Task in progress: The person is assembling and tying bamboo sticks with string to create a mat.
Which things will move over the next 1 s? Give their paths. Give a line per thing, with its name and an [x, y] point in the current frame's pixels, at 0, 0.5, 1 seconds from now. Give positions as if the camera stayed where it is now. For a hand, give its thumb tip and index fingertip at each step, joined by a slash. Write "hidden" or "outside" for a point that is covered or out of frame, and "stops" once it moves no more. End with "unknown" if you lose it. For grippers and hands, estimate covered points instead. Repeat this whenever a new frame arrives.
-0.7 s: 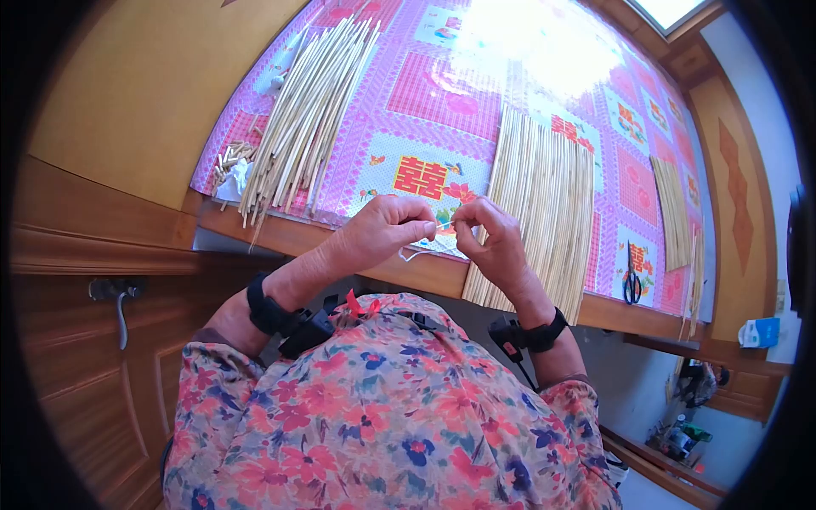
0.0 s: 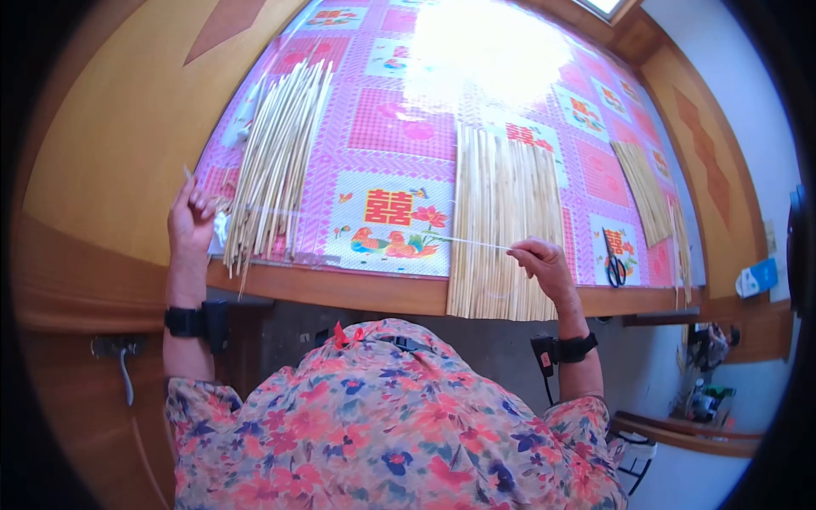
white string: [367, 227] [442, 256] [523, 283]
left hand: [193, 165]/[199, 164] [263, 173]/[262, 177] [359, 188]/[357, 190]
right hand: [511, 249]/[508, 250] [592, 302]/[593, 303] [645, 334]/[643, 337]

